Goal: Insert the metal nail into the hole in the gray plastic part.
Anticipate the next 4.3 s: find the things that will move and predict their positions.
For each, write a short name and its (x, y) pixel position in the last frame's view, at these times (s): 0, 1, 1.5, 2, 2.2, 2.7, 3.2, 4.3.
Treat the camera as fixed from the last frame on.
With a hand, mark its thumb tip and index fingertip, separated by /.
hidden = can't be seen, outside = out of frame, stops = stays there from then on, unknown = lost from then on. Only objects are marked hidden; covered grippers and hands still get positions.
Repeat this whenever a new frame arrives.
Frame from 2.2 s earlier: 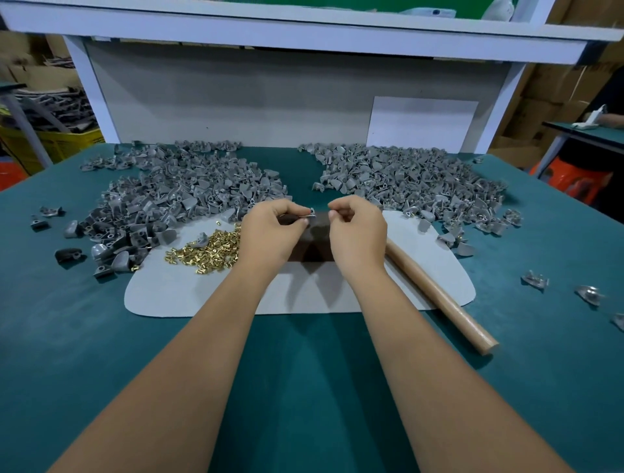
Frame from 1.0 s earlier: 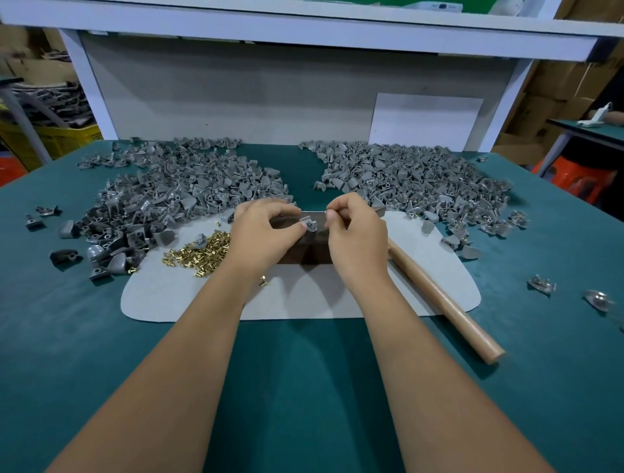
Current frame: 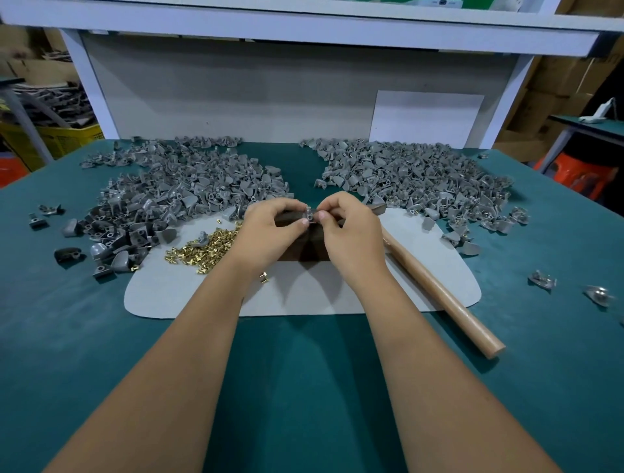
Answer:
left hand: (303, 222)/(307, 209) (311, 225)/(314, 213) (309, 227)/(316, 223) (312, 224)/(316, 223) (311, 223)/(316, 222) (312, 221)/(317, 219) (306, 210)/(312, 213) (310, 217)/(314, 217)
right hand: (321, 214)/(315, 213) (325, 215)/(319, 216) (321, 214)/(316, 218) (323, 211)/(316, 208) (320, 213)/(314, 209) (316, 212)/(310, 214) (338, 200)/(320, 204) (317, 218)/(316, 222)

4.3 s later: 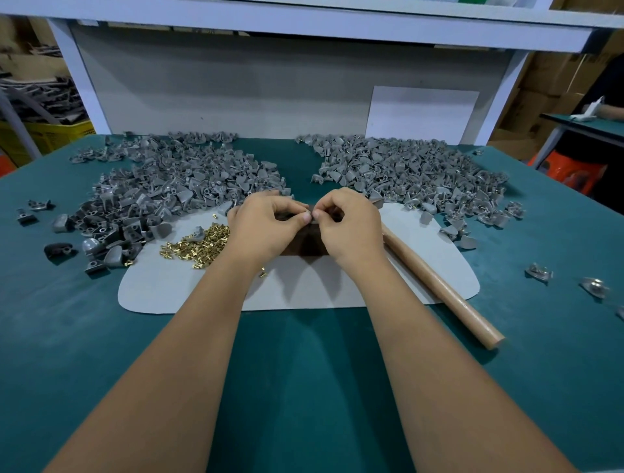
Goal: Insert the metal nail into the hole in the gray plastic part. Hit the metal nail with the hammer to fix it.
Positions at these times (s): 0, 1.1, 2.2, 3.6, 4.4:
wooden-handled hammer: (429, 277) (429, 277) (429, 277) (411, 229) (423, 227)
right hand: (316, 212)/(314, 216) (337, 195)/(326, 192) (320, 209)/(317, 215) (386, 212)/(379, 175) (388, 215)/(374, 183)

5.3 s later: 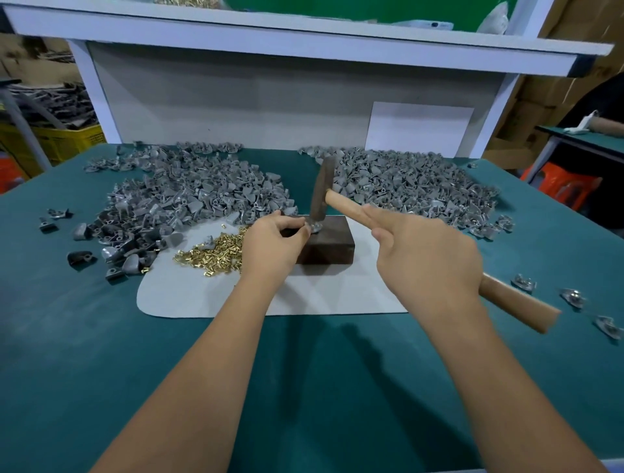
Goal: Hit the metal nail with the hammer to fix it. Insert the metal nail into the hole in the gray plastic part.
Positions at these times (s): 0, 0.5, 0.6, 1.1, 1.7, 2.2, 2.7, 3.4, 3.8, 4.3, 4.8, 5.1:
wooden-handled hammer: (419, 246) (414, 249) (414, 257) (412, 243) (401, 258) (399, 274) (407, 283) stops
gray plastic part: (315, 227) (314, 227) (314, 228) (315, 227) (312, 226) (311, 226) (341, 231) hidden hidden hidden hidden hidden
left hand: (306, 225)/(305, 218) (305, 225)/(305, 221) (305, 225)/(306, 221) (305, 224)/(305, 221) (301, 222)/(305, 218) (300, 220)/(308, 219) (333, 226)/(337, 220) (272, 211)/(283, 198) (225, 238)/(233, 233) (220, 230)/(234, 220) (175, 238)/(190, 222) (178, 236)/(193, 221)
right hand: (380, 223)/(367, 197) (382, 228)/(371, 198) (378, 233)/(367, 205) (391, 226)/(381, 195) (385, 248)/(381, 230) (384, 252)/(384, 250) (339, 236)/(337, 223) (344, 204)/(351, 177) (278, 243)/(270, 224) (255, 263)/(254, 262) (236, 270)/(230, 270) (243, 265)/(237, 264)

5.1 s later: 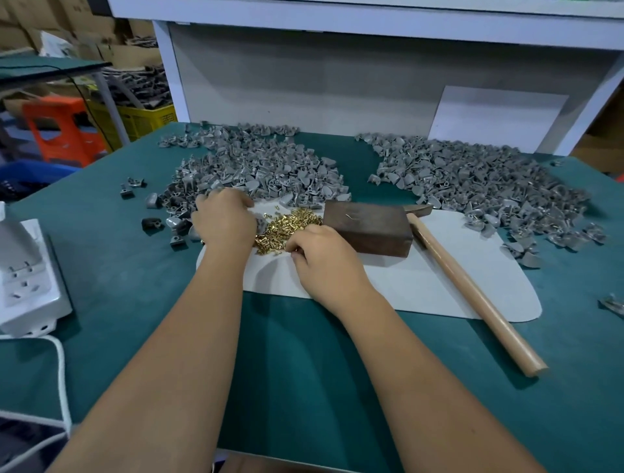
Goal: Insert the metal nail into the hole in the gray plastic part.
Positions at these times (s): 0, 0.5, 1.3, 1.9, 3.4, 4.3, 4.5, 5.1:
gray plastic part: hidden hidden (333, 172) (351, 206) (364, 213) stops
left hand: (236, 213)/(250, 200) (246, 195)/(249, 181) (332, 175)/(332, 156) (346, 200)/(351, 195) (362, 224)/(363, 215) (363, 224)/(361, 216) (363, 218)/(361, 201) (358, 207)/(359, 198)
right hand: (295, 247)/(289, 246) (300, 249)/(293, 243) (360, 208)/(353, 198) (385, 205)/(380, 198) (371, 208)/(367, 212) (369, 210)/(366, 212) (370, 209)/(362, 207) (356, 213)/(361, 197)

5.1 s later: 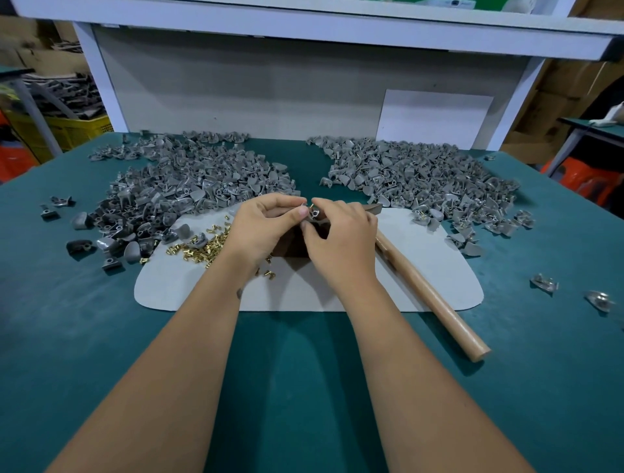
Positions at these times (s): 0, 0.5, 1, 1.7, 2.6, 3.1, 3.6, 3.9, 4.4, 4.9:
gray plastic part: (315, 213) (311, 217) (306, 215) hidden hidden (303, 201) (309, 205) (313, 209) (310, 209) (314, 213)
thin metal nail: hidden hidden hidden hidden (302, 211) (320, 204) (318, 199) (315, 201) hidden hidden
left hand: (306, 211)/(306, 202) (304, 215)/(308, 215) (304, 214)/(306, 208) (274, 193)/(275, 186) (280, 196)/(284, 188) (298, 204)/(297, 185) (304, 207)/(309, 188) (306, 210)/(310, 197) (306, 220)/(310, 199) (309, 219)/(311, 195)
right hand: (305, 217)/(309, 200) (309, 222)/(310, 216) (313, 213)/(303, 202) (308, 217)/(300, 203) (305, 214)/(300, 210) (322, 206)/(321, 200) (322, 201)/(317, 195) (319, 203)/(313, 196) (316, 208)/(314, 206) (317, 213)/(312, 214)

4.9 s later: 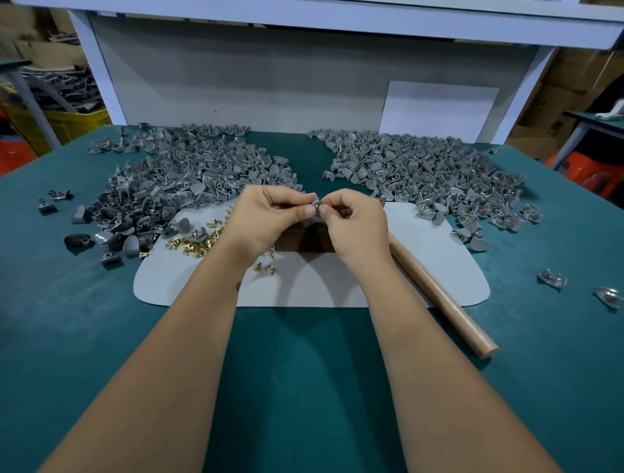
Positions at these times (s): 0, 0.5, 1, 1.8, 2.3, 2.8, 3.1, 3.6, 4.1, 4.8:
left hand: (312, 213)/(314, 188) (315, 217)/(316, 190) (308, 197)/(315, 182) (303, 186)/(312, 190) (305, 191)/(313, 196) (311, 212)/(315, 209) (310, 217)/(314, 207) (312, 217)/(313, 204) (310, 218)/(313, 205) (308, 211)/(313, 206)
right hand: (320, 206)/(315, 208) (324, 210)/(319, 211) (324, 201)/(316, 196) (319, 200)/(318, 202) (332, 195)/(323, 200) (334, 197)/(325, 205) (327, 200)/(322, 209) (316, 206)/(316, 212) (321, 205)/(320, 213) (346, 215)/(329, 199)

